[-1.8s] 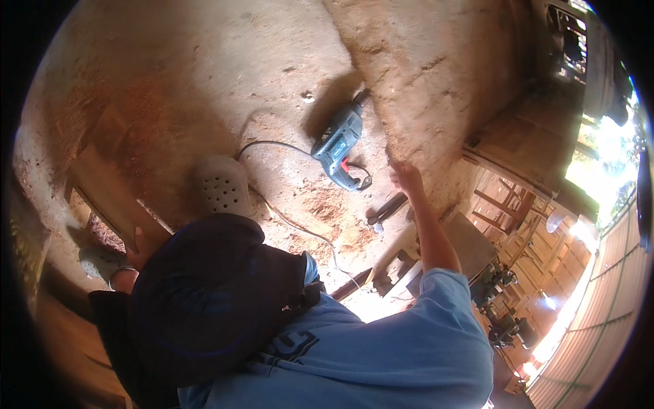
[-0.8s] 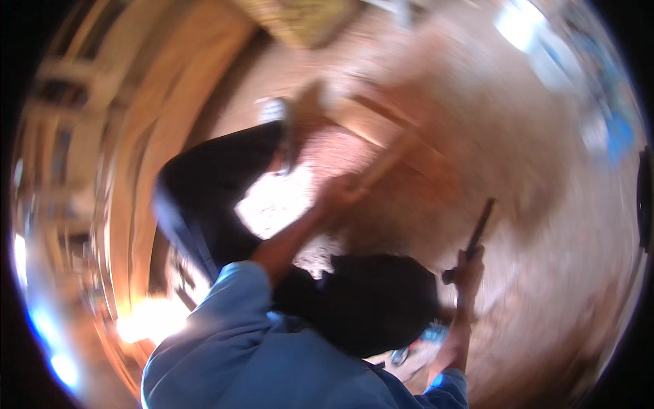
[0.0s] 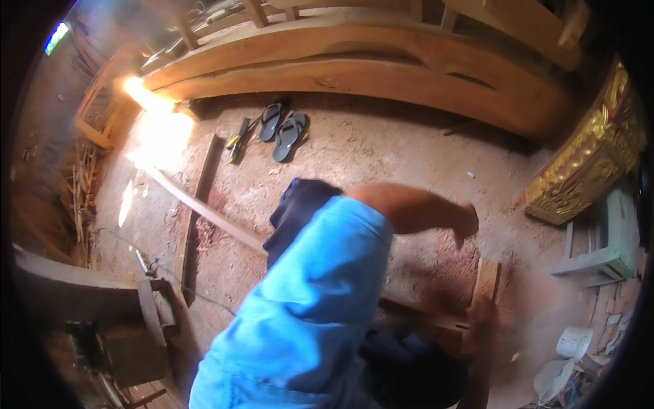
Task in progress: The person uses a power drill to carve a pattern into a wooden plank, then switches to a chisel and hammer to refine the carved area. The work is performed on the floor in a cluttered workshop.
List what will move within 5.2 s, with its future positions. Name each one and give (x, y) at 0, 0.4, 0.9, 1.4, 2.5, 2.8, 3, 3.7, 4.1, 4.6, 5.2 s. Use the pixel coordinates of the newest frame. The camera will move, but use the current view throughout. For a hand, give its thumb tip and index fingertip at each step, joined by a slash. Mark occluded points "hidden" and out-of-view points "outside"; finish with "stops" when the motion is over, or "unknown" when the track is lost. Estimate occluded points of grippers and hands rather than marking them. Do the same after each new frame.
long wooden plank with a slot: (393, 307) (393, 307) (393, 307) (393, 307) (393, 307) (393, 307) (393, 307) (442, 314) (444, 317) (438, 323) (433, 310)
wide chisel with a dark handle: (240, 138) (240, 138) (241, 138) (246, 150) (354, 126) (490, 246) (475, 351) (441, 387) (434, 390) (430, 395) (432, 389)
yellow and black screwdriver: (234, 140) (234, 140) (234, 145) (251, 136) (330, 154) (451, 256) (457, 351) (432, 391) (447, 387) stops
left hand: (454, 251)/(455, 233) (302, 120)/(298, 123) (240, 148)/(226, 144) (247, 158)/(235, 157) (348, 140)/(353, 133) (474, 257)/(479, 241) (466, 347)/(486, 339) (428, 321)/(434, 305) (424, 321)/(433, 308) (423, 324)/(433, 311) (424, 319)/(431, 302)
right hand: (465, 315)/(480, 304) (368, 320)/(370, 297) (353, 312)/(357, 297) (364, 302)/(368, 291) (361, 256)/(385, 232) (485, 267)/(484, 251) (478, 341)/(479, 334) (434, 386)/(435, 392) (431, 385)/(432, 392) stops

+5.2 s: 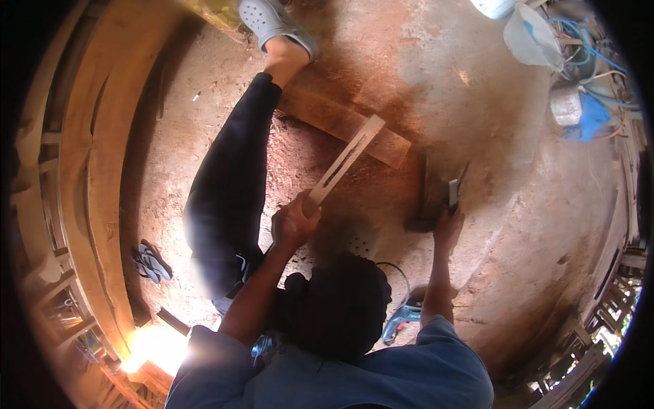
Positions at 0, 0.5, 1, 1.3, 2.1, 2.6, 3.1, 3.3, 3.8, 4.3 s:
long wooden plank with a slot: (327, 184) (336, 177) (329, 175) (306, 175) (291, 175) (292, 187) (302, 178) (310, 182) (332, 186) (331, 183)
wide chisel with a dark handle: (453, 200) (457, 197) (461, 195) (457, 220) (457, 220) (457, 220) (457, 220) (458, 215) (464, 237) (489, 221)
yellow and black screwdriver: (459, 186) (463, 180) (465, 184) (451, 214) stops
left hand: (321, 209)/(307, 190) (323, 206)/(313, 187) (321, 207)/(307, 187) (311, 209)/(300, 195) (304, 206)/(292, 193) (302, 216)/(291, 203) (303, 209)/(290, 197) (309, 213)/(295, 198) (325, 213)/(313, 194) (327, 213)/(313, 189)
right hand: (444, 205)/(459, 202) (448, 207)/(462, 202) (437, 198)/(455, 186) (369, 155)/(388, 126) (358, 156)/(380, 129) (360, 156)/(381, 128) (408, 176)/(414, 171) (452, 222)/(460, 222) (452, 246)/(464, 244) (493, 232)/(494, 236)

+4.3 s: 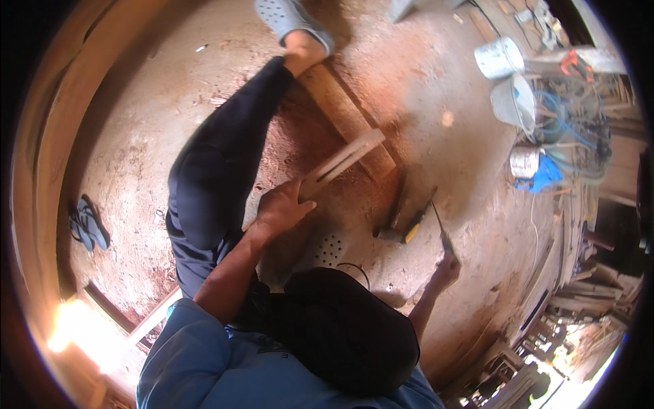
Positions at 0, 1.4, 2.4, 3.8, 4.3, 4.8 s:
wide chisel with a dark handle: (446, 240) (444, 205) (371, 173) (373, 164) (343, 195) (359, 188)
left hand: (312, 204)/(300, 178) (308, 139)/(295, 118) (317, 158)/(308, 135) stops
right hand: (447, 250)/(447, 254) (493, 194)/(490, 186) (366, 169)/(381, 167) (376, 160)/(384, 164) (312, 180)/(322, 180) (331, 178)/(343, 180)

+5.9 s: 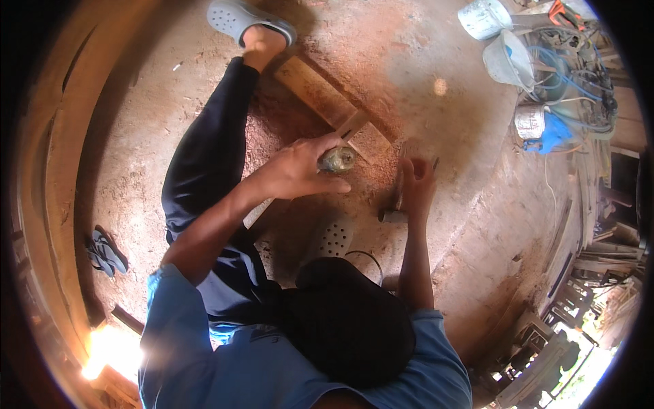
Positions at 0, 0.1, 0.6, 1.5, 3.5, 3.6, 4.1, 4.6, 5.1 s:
hammer with a wooden handle: (394, 204) (392, 202) (472, 178) (407, 228) (384, 223) stops
wide chisel with a dark handle: (336, 160) (337, 161) (344, 157) (342, 163) (356, 145) (358, 138) (358, 131) (347, 137) (328, 154)
left hand: (343, 188)/(340, 154) (349, 189)/(342, 164) (353, 187)/(350, 156) (347, 187)/(352, 165) (373, 152)/(358, 147) (370, 157)/(354, 149) (377, 136)/(361, 141) (366, 144)/(351, 145) (353, 158)/(338, 163)
right hand: (397, 168)/(412, 161) (397, 187)/(412, 188) (471, 177)/(465, 178) (397, 201)/(412, 185) (384, 241)/(388, 234) (385, 236)/(388, 230) (383, 238)/(387, 232) stops

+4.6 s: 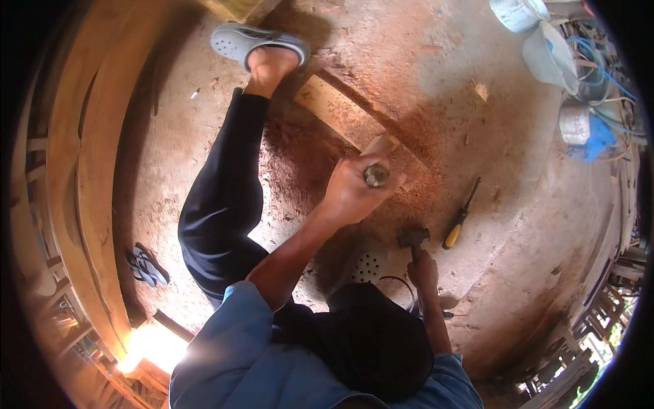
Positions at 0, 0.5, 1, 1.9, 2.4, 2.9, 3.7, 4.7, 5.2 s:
hammer with a wooden handle: (415, 245) (416, 242) (416, 243) (401, 260) stops
wide chisel with a dark handle: (375, 176) (352, 205) (322, 242) (335, 199) (449, 179) (414, 281) (389, 183) (380, 165) (359, 179)
left hand: (395, 184)/(379, 186) (378, 209)/(362, 213) (366, 220)/(350, 227) (353, 208)/(352, 204) (455, 207)/(446, 184) (424, 279)/(431, 250) (308, 185)/(298, 174) (300, 180)/(291, 170) (300, 181)/(291, 171)
right hand: (413, 263)/(418, 257) (416, 258)/(420, 254) (416, 264)/(418, 251) (310, 207)/(318, 204) (556, 161)/(512, 218) (444, 301)/(434, 291) (488, 149)/(458, 182) (436, 110)/(438, 145) (364, 144)/(376, 166)

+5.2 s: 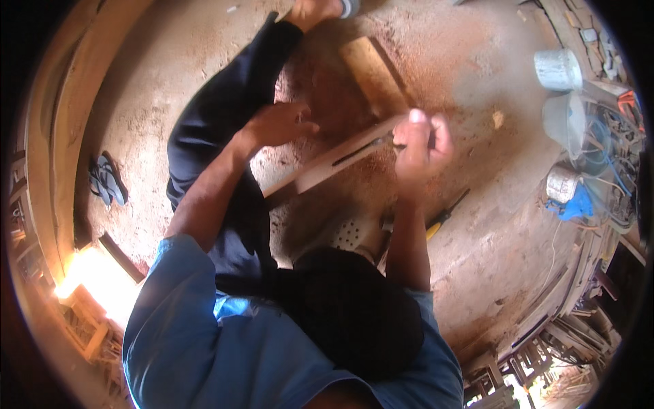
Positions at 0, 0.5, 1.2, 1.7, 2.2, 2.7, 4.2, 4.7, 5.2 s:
long wooden plank with a slot: (327, 166) (327, 166) (327, 166) (327, 166) (327, 166) (327, 166) (336, 149) stops
wide chisel with a dark handle: (402, 141) (404, 137) (422, 127) (421, 125) (423, 128) (505, 180) (468, 166) stops
yellow and black screwdriver: (441, 220) (441, 220) (441, 220) (441, 220) (441, 220) (441, 220) (441, 220) (410, 214) (419, 220)
left hand: (316, 127)/(306, 115) (323, 133)/(313, 117) (325, 138)/(315, 122) (322, 134)/(312, 117) (323, 136)/(312, 119) (322, 142)/(313, 126) (315, 166)/(303, 146) (314, 165)/(301, 147) (311, 163)/(300, 146)
right hand: (421, 112)/(421, 136) (441, 97)/(436, 118) (462, 92)/(459, 108) (452, 92)/(450, 104) (443, 95)/(439, 103) (536, 166)/(523, 174) (426, 206)/(437, 210) (399, 221)/(411, 217) (367, 185)/(391, 174)

